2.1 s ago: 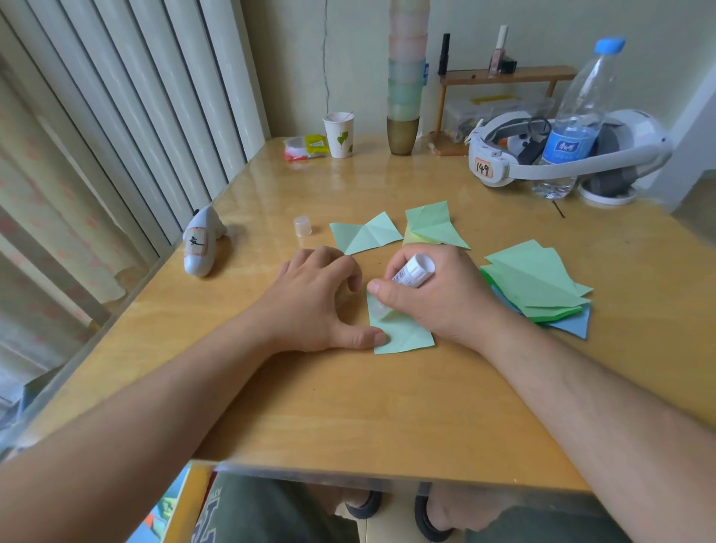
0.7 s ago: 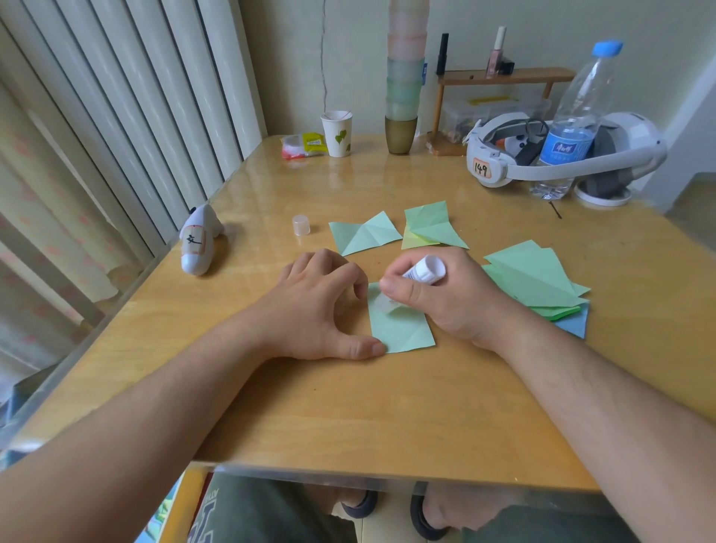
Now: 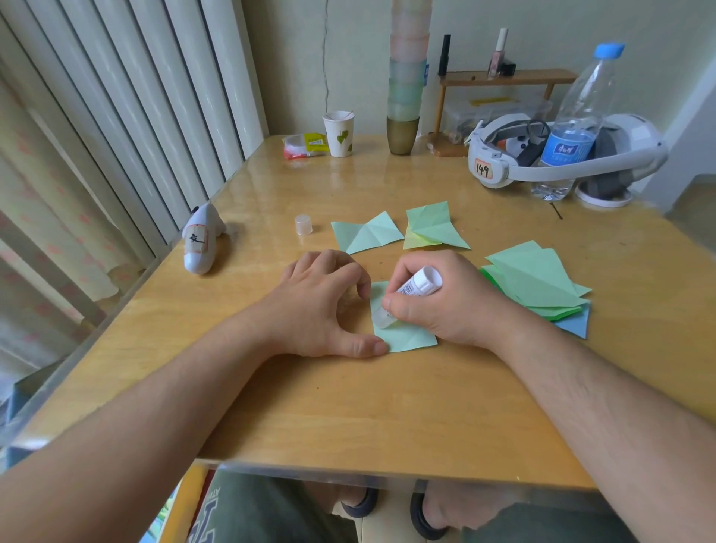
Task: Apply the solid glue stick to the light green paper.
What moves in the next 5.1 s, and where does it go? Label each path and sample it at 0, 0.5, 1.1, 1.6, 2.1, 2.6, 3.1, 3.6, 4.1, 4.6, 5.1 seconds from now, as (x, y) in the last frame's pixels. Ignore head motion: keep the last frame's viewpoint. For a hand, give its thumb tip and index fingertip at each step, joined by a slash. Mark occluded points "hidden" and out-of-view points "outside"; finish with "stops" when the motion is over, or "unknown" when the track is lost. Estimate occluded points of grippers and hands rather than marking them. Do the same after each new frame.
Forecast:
white glue stick: (411, 291) (441, 287) (435, 271) (407, 291) (440, 289) (445, 286) (423, 284) (411, 294) (443, 290) (446, 272) (410, 294)
right hand: (383, 300)/(397, 300) (416, 297)/(433, 295) (404, 280)/(423, 287) (378, 302)/(395, 301) (414, 298)/(431, 297) (425, 293)/(441, 292) (394, 290)/(413, 296) (382, 305)/(401, 306) (424, 302)/(441, 301) (413, 277)/(419, 285) (374, 302)/(389, 309)

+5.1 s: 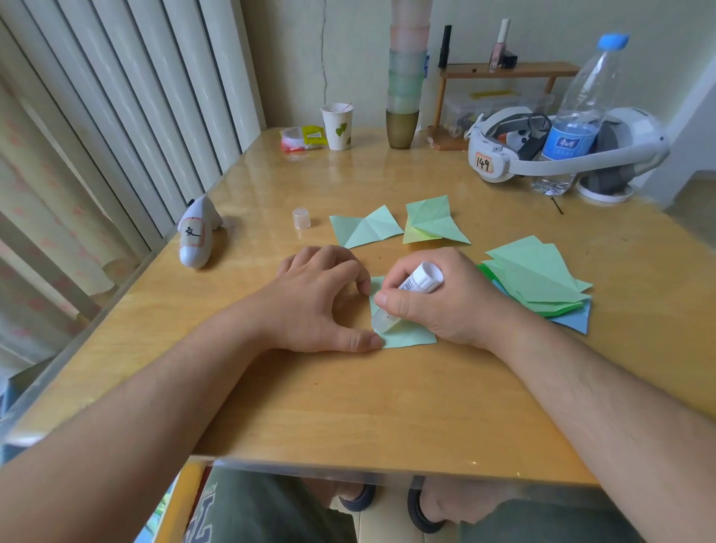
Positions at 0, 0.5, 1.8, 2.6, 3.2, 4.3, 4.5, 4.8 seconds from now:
white glue stick: (411, 289) (440, 287) (412, 295) (449, 288) (414, 299) (461, 281) (427, 289) (409, 300)
left hand: (378, 343)/(367, 293) (378, 344)/(365, 295) (378, 310)/(378, 298) (380, 310)/(375, 296) stops
right hand: (374, 297)/(389, 304) (414, 298)/(421, 304) (379, 308)/(394, 310) (424, 298)/(445, 299) (383, 311)/(392, 313) (433, 284)/(463, 289) (395, 298)/(411, 306) (376, 314)/(390, 315)

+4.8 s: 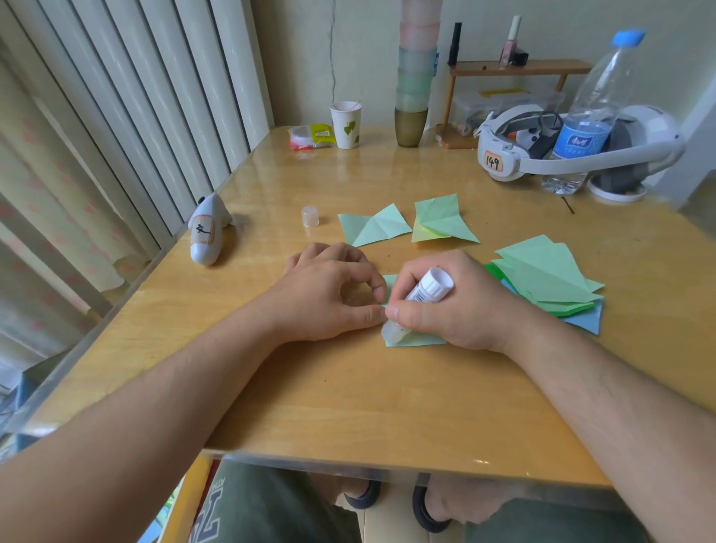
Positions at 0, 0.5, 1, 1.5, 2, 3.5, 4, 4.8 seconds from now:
white glue stick: (418, 298) (436, 299) (457, 293) (424, 244) (393, 261) (394, 266) (401, 291) (420, 281)
left hand: (390, 313)/(387, 297) (389, 312)/(384, 295) (388, 312)/(382, 295) (379, 301)/(356, 268) (387, 313)/(360, 266) (369, 278)/(351, 256) (379, 300)/(357, 263) (384, 299)/(358, 262)
right hand: (385, 312)/(399, 313) (408, 314)/(424, 314) (435, 305)/(452, 306) (400, 247)/(417, 251) (376, 265)/(395, 262) (374, 272)/(394, 270) (376, 299)/(404, 294) (394, 282)/(426, 286)

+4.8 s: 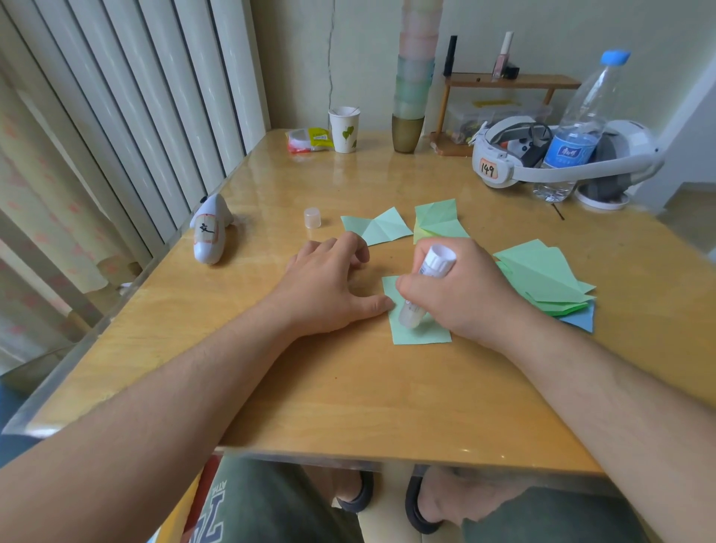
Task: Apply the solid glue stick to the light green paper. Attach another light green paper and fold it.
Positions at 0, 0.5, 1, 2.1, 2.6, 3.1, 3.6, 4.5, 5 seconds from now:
white glue stick: (427, 281) (419, 299) (447, 213) (431, 196) (418, 188) (373, 158) (294, 206) stops
creased light green paper: (377, 227) (377, 227) (377, 227) (377, 227) (377, 227) (377, 227) (377, 227) (394, 227) (392, 226)
left hand: (390, 299)/(363, 263) (389, 302)/(365, 266) (374, 272)/(365, 266) (433, 173)/(440, 179) (419, 163)/(430, 169) (377, 129)/(386, 132) (309, 199)/(303, 210) (376, 240)/(399, 229) (379, 238)/(388, 225)
right hand: (402, 282)/(434, 285) (391, 300)/(423, 302) (424, 183)/(451, 203) (465, 185)/(439, 193) (432, 206)/(448, 194) (448, 183)/(423, 208) (425, 237)/(423, 236) stops

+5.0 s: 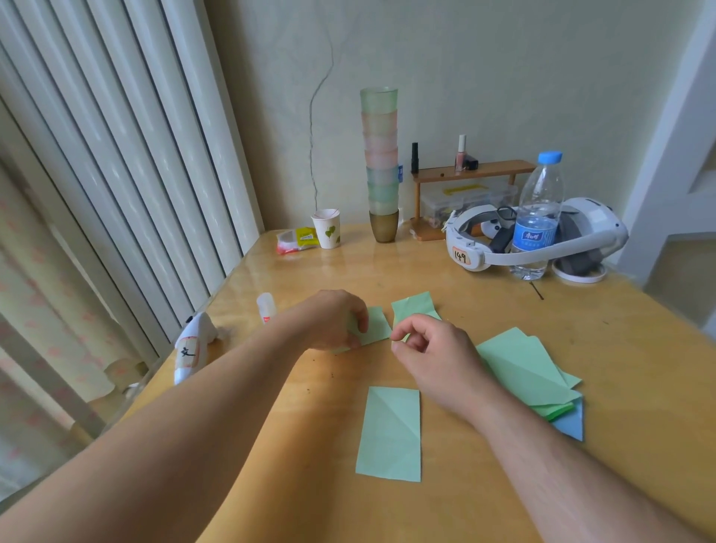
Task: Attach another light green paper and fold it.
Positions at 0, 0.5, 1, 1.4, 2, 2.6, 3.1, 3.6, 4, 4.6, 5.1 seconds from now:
creased light green paper: (369, 327) (363, 341) (384, 410) (379, 424) (378, 432) (378, 431) (377, 433) (378, 433) (374, 434) (382, 440) (379, 447)
left hand: (358, 340)/(365, 326) (366, 371)/(369, 324) (374, 408)/(380, 381) (374, 440)/(381, 393) (371, 448)/(369, 383) (373, 454)/(375, 380) (380, 469)/(378, 395) (380, 468)/(381, 398) (381, 469)/(378, 332) (380, 470)/(390, 387) (381, 472)/(386, 420)
right hand: (397, 343)/(395, 345) (383, 340)/(391, 313) (401, 414)/(391, 388) (394, 445)/(384, 398) (395, 460)/(380, 406) (394, 466)/(378, 411) (391, 479)/(377, 415) (407, 484)/(385, 408) (390, 479)/(386, 363) (398, 410)/(405, 405) (377, 471)/(400, 422)

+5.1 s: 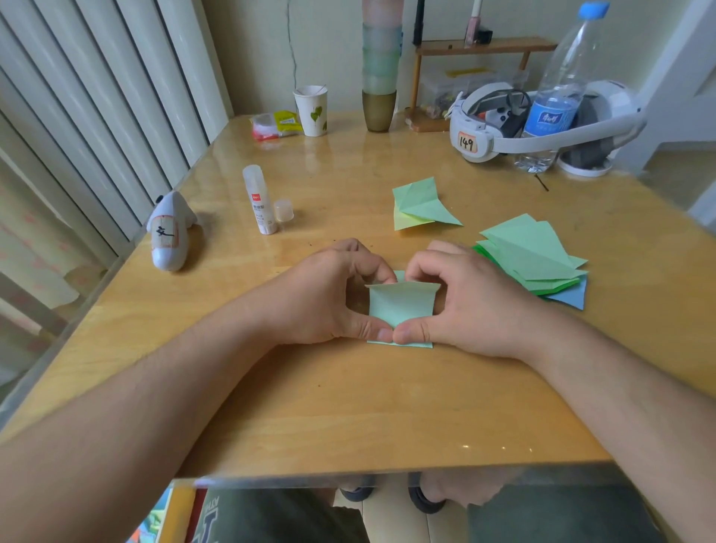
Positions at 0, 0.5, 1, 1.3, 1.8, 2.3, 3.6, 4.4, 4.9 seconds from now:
left hand: (394, 339)/(399, 292) (388, 323)/(399, 291) (387, 322)/(395, 295) (399, 314)/(406, 287) (391, 306)/(399, 284) (391, 298)/(398, 281) (400, 281)/(387, 269) (389, 260)/(377, 260) (399, 259)/(385, 251)
right hand: (390, 338)/(412, 295) (408, 330)/(419, 292) (414, 321)/(417, 288) (397, 315)/(407, 283) (397, 303)/(404, 276) (401, 299)/(403, 276) (389, 284)/(403, 271) (402, 268)/(407, 262) (398, 259)/(407, 258)

